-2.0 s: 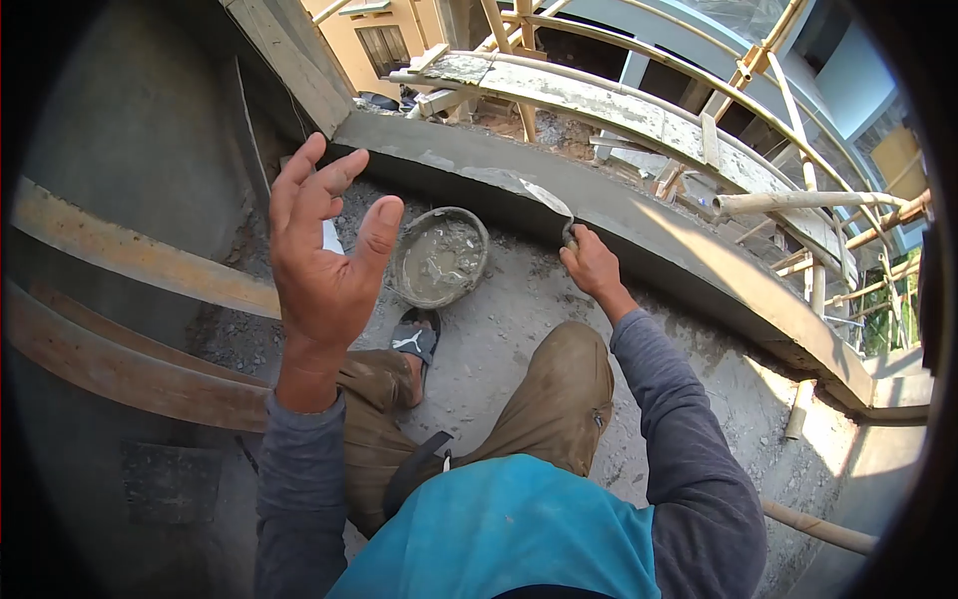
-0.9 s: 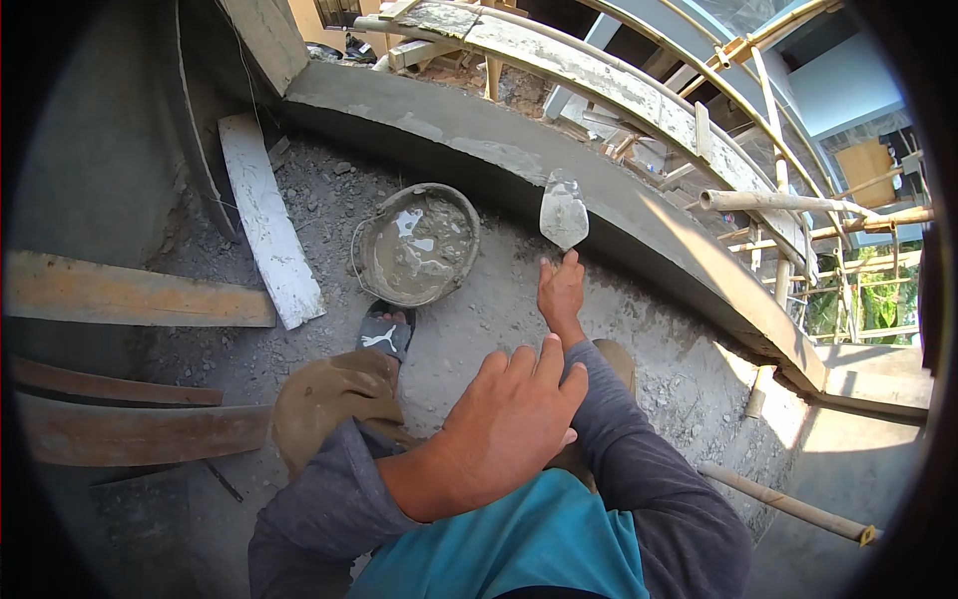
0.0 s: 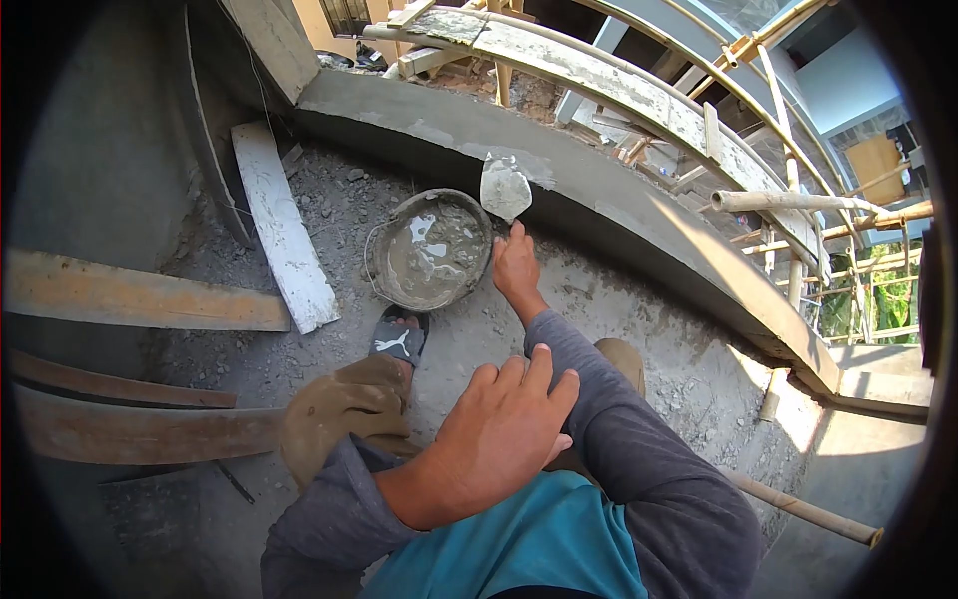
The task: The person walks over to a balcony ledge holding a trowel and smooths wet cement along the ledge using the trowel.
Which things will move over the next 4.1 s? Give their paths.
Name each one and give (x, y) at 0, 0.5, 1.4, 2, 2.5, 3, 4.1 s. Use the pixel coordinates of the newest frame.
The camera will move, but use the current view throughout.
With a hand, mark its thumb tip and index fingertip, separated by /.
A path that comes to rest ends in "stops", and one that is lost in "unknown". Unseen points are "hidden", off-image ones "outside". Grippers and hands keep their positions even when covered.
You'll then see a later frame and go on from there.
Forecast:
steel trowel with wooden handle: (507, 202) (581, 234) (498, 169) (599, 211) (543, 214) (532, 210) (528, 182)
left hand: (558, 437)/(569, 373) (555, 433)/(563, 367) (548, 413)/(547, 365) (548, 398)/(545, 368) (537, 409)/(531, 358) (545, 416)/(546, 358) (549, 423)/(556, 357)
right hand: (500, 237)/(515, 220) (550, 257)/(566, 248) (510, 178)/(530, 190) (612, 216)/(629, 230) (562, 232)/(555, 245) (534, 220)/(522, 227) (557, 205)/(561, 201)

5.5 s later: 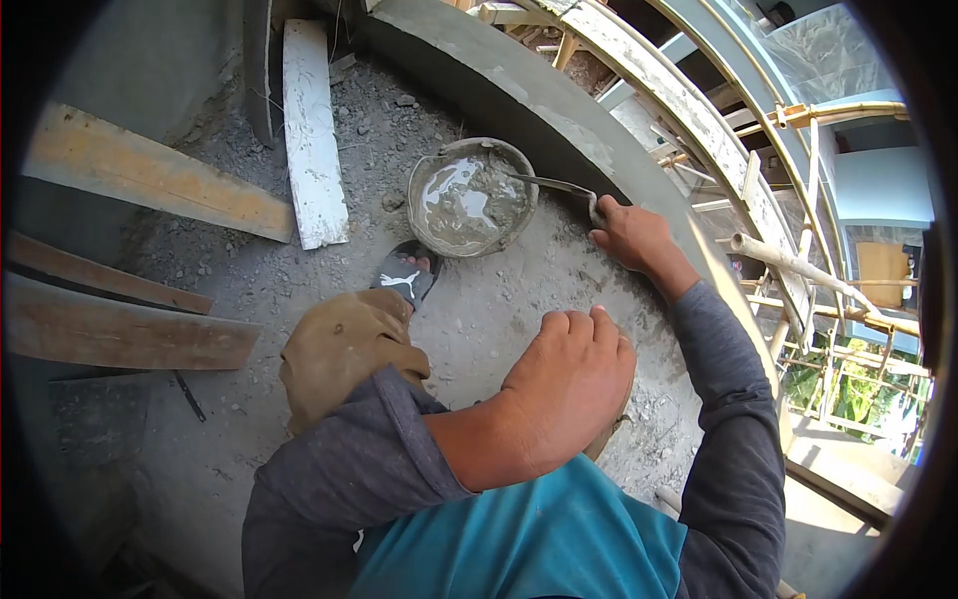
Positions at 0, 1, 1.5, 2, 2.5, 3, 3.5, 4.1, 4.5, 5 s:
steel trowel with wooden handle: (572, 189) (535, 199) (590, 246) (708, 336) stops
right hand: (603, 233)/(612, 216) (549, 241)/(557, 226) (576, 274)/(595, 269) (684, 347)/(690, 352) (710, 351)/(697, 354) (714, 347)/(699, 351) (713, 346)/(698, 348) (715, 353)/(699, 353) (710, 354)/(694, 353) (715, 342)/(699, 346)

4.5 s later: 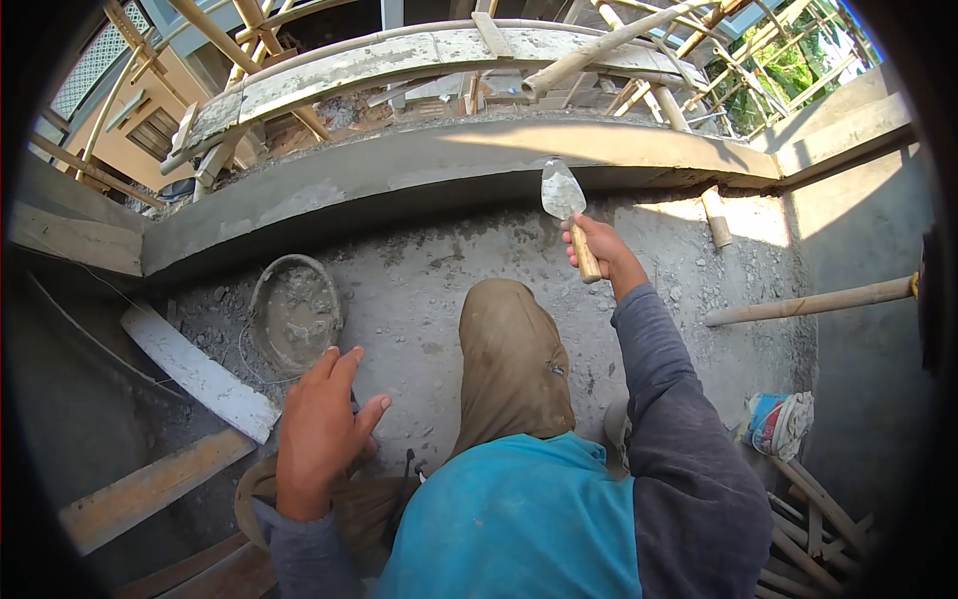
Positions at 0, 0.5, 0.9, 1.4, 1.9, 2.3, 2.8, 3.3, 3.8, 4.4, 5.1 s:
steel trowel with wooden handle: (567, 207) (567, 197) (585, 204) (597, 201) (617, 196) (627, 196) (622, 196) (576, 195) (605, 202) (626, 193) (603, 196)
right hand: (576, 209)/(566, 224) (570, 196)/(563, 213) (593, 204)/(581, 219) (604, 201)/(589, 211) (617, 196)/(602, 206) (626, 196)/(612, 204) (621, 196)/(610, 206) (579, 195)/(574, 210) (617, 200)/(604, 213) (630, 193)/(615, 202) (617, 196)/(604, 208)

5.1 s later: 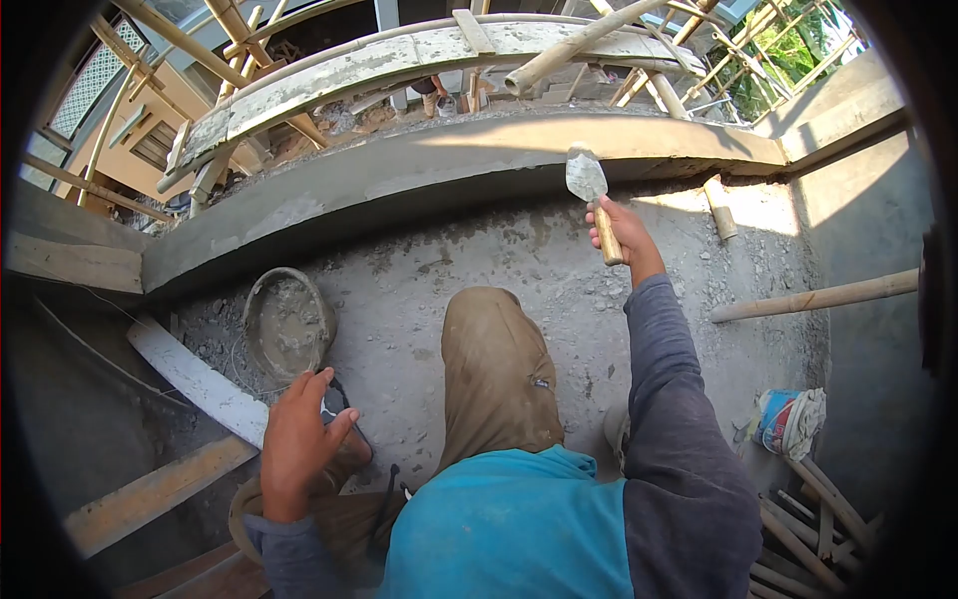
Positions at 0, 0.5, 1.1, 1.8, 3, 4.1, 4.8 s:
steel trowel with wooden handle: (590, 192) (547, 196) (604, 194) (557, 199) (588, 177) (492, 190) (355, 318)
left hand: (350, 413)/(326, 369) (350, 408)/(328, 365) (349, 413)/(324, 369) (354, 408)/(329, 363) (347, 413)/(324, 370) (347, 419)/(319, 369) (360, 436)/(333, 376)
right hand: (604, 192)/(592, 205) (551, 206)/(550, 214) (615, 196)/(606, 207) (573, 205)/(564, 216) (595, 174)/(581, 172) (497, 185)/(480, 187) (362, 329)/(367, 339)

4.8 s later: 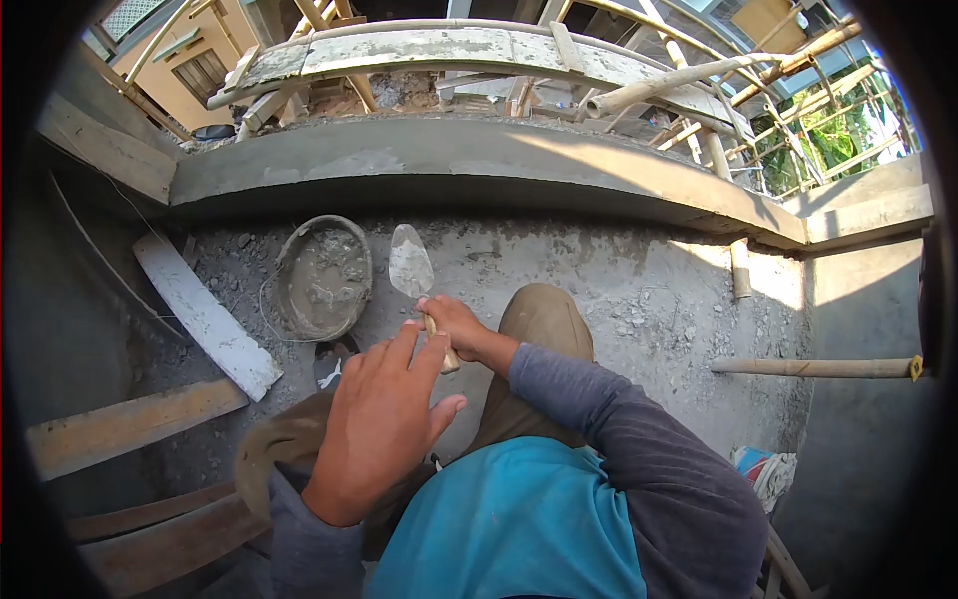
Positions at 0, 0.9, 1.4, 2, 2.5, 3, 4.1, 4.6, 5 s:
steel trowel with wooden handle: (416, 285) (377, 265) (433, 238) (417, 245) (364, 229) (349, 240) (589, 235) (597, 230) (604, 224)
left hand: (452, 402)/(443, 333) (448, 401)/(429, 346) (449, 404)/(427, 355) (458, 409)/(436, 362) (457, 410)/(433, 376) (450, 405)/(425, 368) (459, 402)/(449, 340) (453, 403)/(441, 341) (451, 404)/(439, 343)
right hand: (422, 297)/(421, 308) (400, 274)/(413, 276) (472, 258)/(471, 242) (444, 272)/(444, 255) (402, 225)/(387, 214) (384, 232)/(368, 225) (597, 245)/(588, 256) (601, 236)/(595, 249) (606, 228)/(598, 242)

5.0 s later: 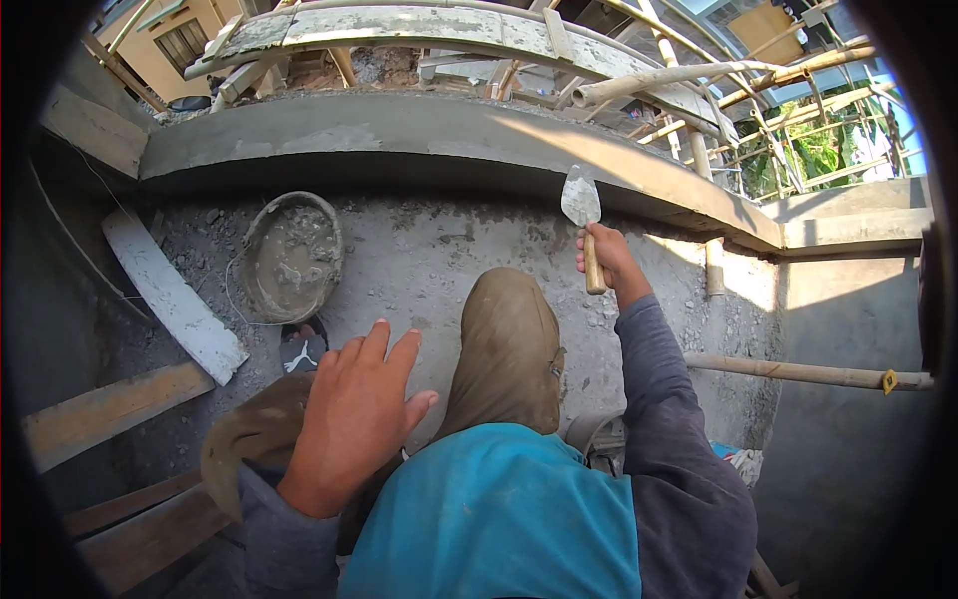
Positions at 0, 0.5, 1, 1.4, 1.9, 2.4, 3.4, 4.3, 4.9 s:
steel trowel with wooden handle: (584, 214) (534, 213) (512, 209) (567, 215) (592, 221) (559, 213) (547, 190) (607, 180) (673, 205)
right hand: (586, 219)/(576, 232) (542, 222)/(532, 236) (518, 221)/(513, 237) (570, 221)/(562, 233) (601, 225)/(592, 238) (567, 222)/(555, 234) (559, 218)/(570, 204) (626, 199)/(636, 187) (689, 212)/(693, 209)

